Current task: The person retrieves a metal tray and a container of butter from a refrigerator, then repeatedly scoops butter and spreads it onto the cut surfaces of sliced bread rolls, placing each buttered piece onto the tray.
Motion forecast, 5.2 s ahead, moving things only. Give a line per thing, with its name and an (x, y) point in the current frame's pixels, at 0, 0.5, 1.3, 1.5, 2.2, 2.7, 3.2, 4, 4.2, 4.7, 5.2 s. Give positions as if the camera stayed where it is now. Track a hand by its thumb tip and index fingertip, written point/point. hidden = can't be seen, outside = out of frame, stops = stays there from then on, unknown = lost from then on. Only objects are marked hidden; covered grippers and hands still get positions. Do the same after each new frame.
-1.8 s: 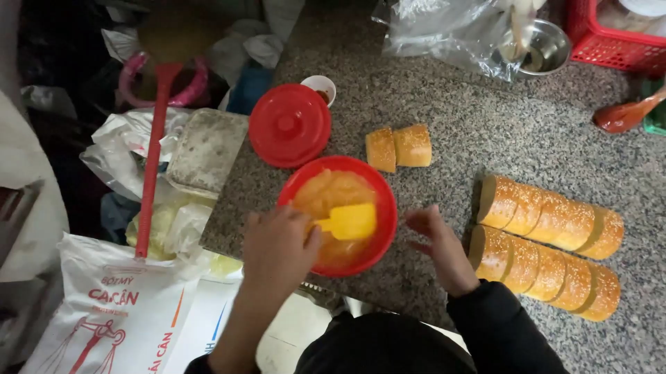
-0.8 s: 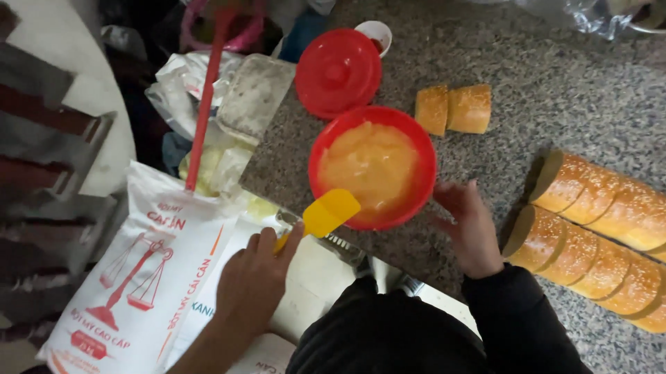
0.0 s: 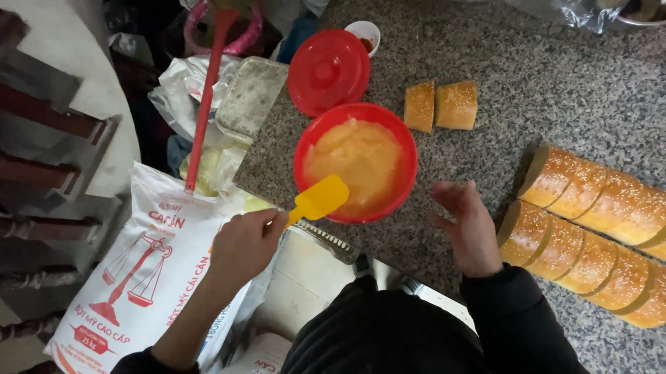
yellow spatula: (302, 209) (269, 165) (316, 150) (312, 144) (319, 177) (262, 71) (335, 52) (313, 84) (374, 142) (311, 140) (216, 124)
red bucket lid: (328, 72) (328, 72) (328, 72) (328, 72) (328, 72) (328, 72) (327, 73) (307, 105) (348, 157) (354, 163) (297, 97)
red plastic bucket: (355, 163) (355, 163) (355, 163) (355, 163) (355, 163) (355, 163) (355, 163) (355, 163) (355, 163) (358, 170) (307, 113)
left hand: (286, 218)/(281, 230) (229, 188)/(231, 195) (287, 169)/(286, 174) (274, 179)/(279, 171) (295, 202)/(306, 204) (265, 106)/(268, 104) (332, 77)/(317, 72) (302, 115)/(286, 107) (351, 160)/(331, 152) (310, 158)/(300, 136) (219, 162)/(214, 149)
right hand: (474, 181)/(434, 186) (466, 176)/(429, 185) (486, 181)/(446, 187) (482, 179)/(442, 186) (474, 177)/(445, 183) (462, 184)/(436, 189) (465, 203)/(430, 206) (443, 177)/(407, 200) (431, 185)/(409, 201) (399, 198)/(394, 199) (335, 117)/(335, 119)

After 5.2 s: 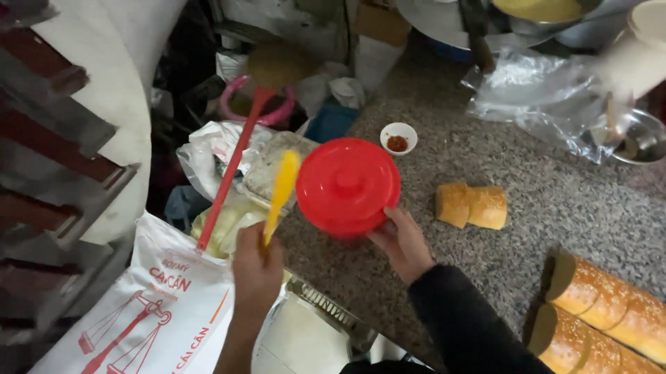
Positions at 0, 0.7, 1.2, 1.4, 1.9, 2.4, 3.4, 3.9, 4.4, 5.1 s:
yellow spatula: (278, 203) (340, 158) (341, 160) (337, 168) (337, 168) hidden hidden hidden hidden hidden
red bucket lid: (348, 184) (336, 171) (336, 171) (336, 171) (336, 171) (336, 171) hidden hidden hidden hidden
red plastic bucket: (348, 195) (339, 182) (339, 182) (339, 182) (339, 182) (339, 182) hidden hidden hidden hidden
left hand: (275, 240)/(271, 225) (334, 181)/(320, 163) (337, 181)/(316, 160) (411, 230)/(397, 192) (415, 268)/(420, 250) outside unknown
right hand: (385, 207)/(385, 209) (411, 235)/(401, 233) (412, 241)/(400, 244) (429, 245)/(416, 233) (497, 287)/(484, 236) outside unknown

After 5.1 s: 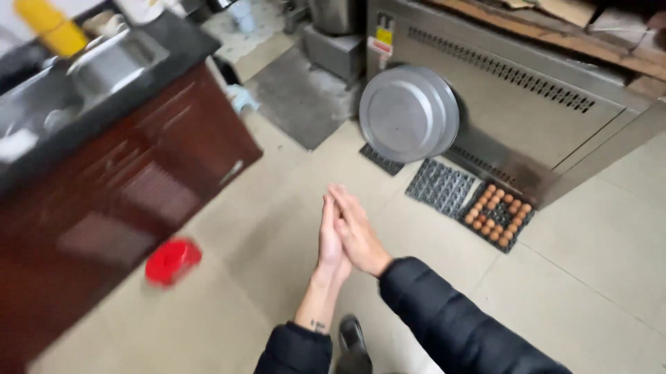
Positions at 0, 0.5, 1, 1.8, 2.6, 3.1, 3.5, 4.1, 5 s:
large round metal platter: (403, 115) (403, 115) (405, 117) (398, 124) (394, 137) (396, 135) (392, 132) (394, 132) (402, 118)
rectangular steel tray: hidden hidden hidden (407, 92) (404, 109) (400, 115) (406, 103) (407, 64) (339, 44)
left hand: (330, 207)/(333, 199) (423, 101)/(425, 83) (404, 93)/(402, 89) (394, 105)/(406, 100) (396, 113)/(407, 111) (400, 118)/(403, 121) (408, 107)/(411, 110) (409, 67)/(413, 72) (308, 32)/(311, 38)
right hand: (342, 232)/(332, 206) (447, 78)/(409, 80) (447, 84)/(436, 96) (402, 104)/(415, 99) (386, 131)/(403, 119) (388, 131)/(406, 119) (384, 131)/(403, 121) (386, 131)/(407, 124) (410, 118)/(430, 117)

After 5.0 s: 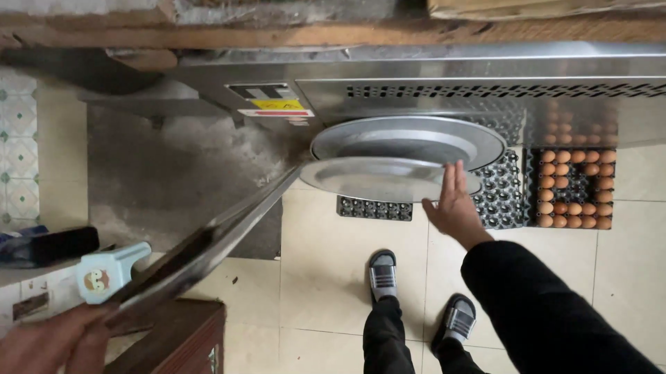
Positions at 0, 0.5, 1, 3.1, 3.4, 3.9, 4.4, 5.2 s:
large round metal platter: (389, 179) (382, 165) (383, 161) hidden hidden hidden hidden hidden
rectangular steel tray: (203, 247) (261, 297) (260, 290) outside outside outside outside outside
left hand: (103, 326)/(122, 308) (204, 345)/(217, 331) (247, 330)/(259, 319) outside outside outside outside outside
right hand: (422, 200)/(449, 166) (424, 171)/(446, 135) (426, 180)/(451, 148) outside outside outside outside outside

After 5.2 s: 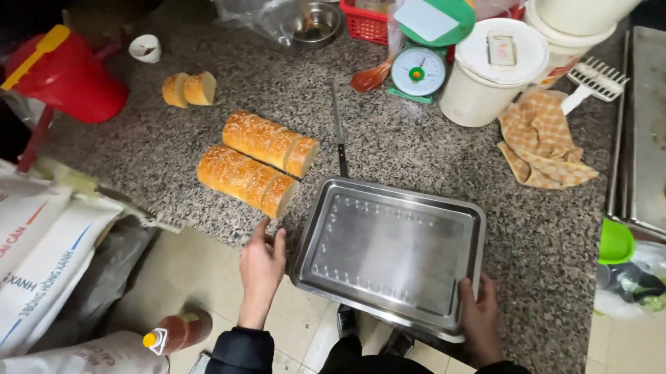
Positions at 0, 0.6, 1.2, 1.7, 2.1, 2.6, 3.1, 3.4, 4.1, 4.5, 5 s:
rectangular steel tray: (389, 257) (370, 249) stops
white plastic tub: (488, 77) (488, 77) (492, 91) (539, 206) (590, 298) (607, 293) (577, 281) (575, 276) (589, 253) (561, 266) (554, 276)
white round tub lid: (502, 51) (502, 51) (504, 65) (554, 202) (602, 297) (611, 290) (460, 145) (435, 153) (441, 157) stops
left hand: (282, 230)/(268, 217) (400, 153)/(396, 140) (484, 87)/(473, 100) (496, 222)/(477, 232) (549, 334)/(539, 344) (575, 337)/(586, 308) (421, 141)/(422, 146) (414, 165)/(406, 168) (332, 201)/(328, 189) (285, 222)/(280, 214) (248, 217)/(245, 223)
right hand: (466, 282)/(471, 273) (446, 287)/(456, 290) outside (583, 326)/(569, 314) (628, 326)/(626, 336) (655, 302)/(617, 299) (619, 309)/(603, 325) (609, 311)/(614, 316) (617, 275)/(635, 264) (611, 280)/(625, 267) (592, 292)/(613, 300)

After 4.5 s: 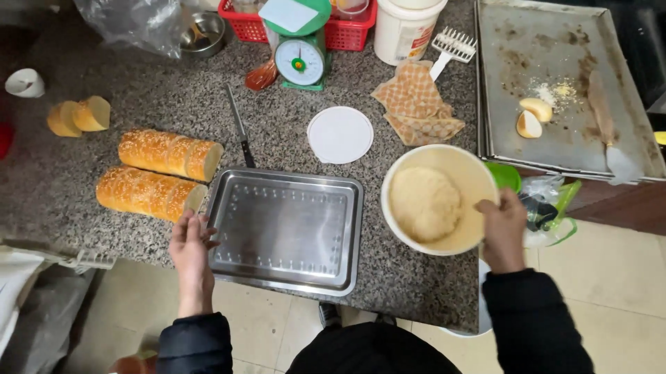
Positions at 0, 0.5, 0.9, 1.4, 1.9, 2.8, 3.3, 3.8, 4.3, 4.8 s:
white plastic tub: (438, 201) (434, 211) (425, 206) stops
sesame bread slice: (190, 202) (190, 202) (186, 200) (185, 196) (369, 188) (417, 209) (424, 201) (422, 206) (413, 177) (413, 185)
left hand: (193, 219)/(190, 214) (169, 228)/(170, 235) (179, 197)/(186, 222) (190, 194)/(163, 210) (355, 190)/(338, 148) (412, 234)/(436, 201) (418, 223)/(440, 192) (415, 231)/(438, 203) (396, 195)/(405, 139) (396, 206)/(408, 147)
right hand: (485, 204)/(493, 191) (476, 219)/(490, 221) (498, 202)/(497, 217) (539, 246)/(532, 246) (384, 243)/(417, 174) (528, 213)/(526, 204) (529, 209)/(522, 203) (529, 208)/(519, 201) (456, 197)/(456, 182) (456, 196)/(447, 193)

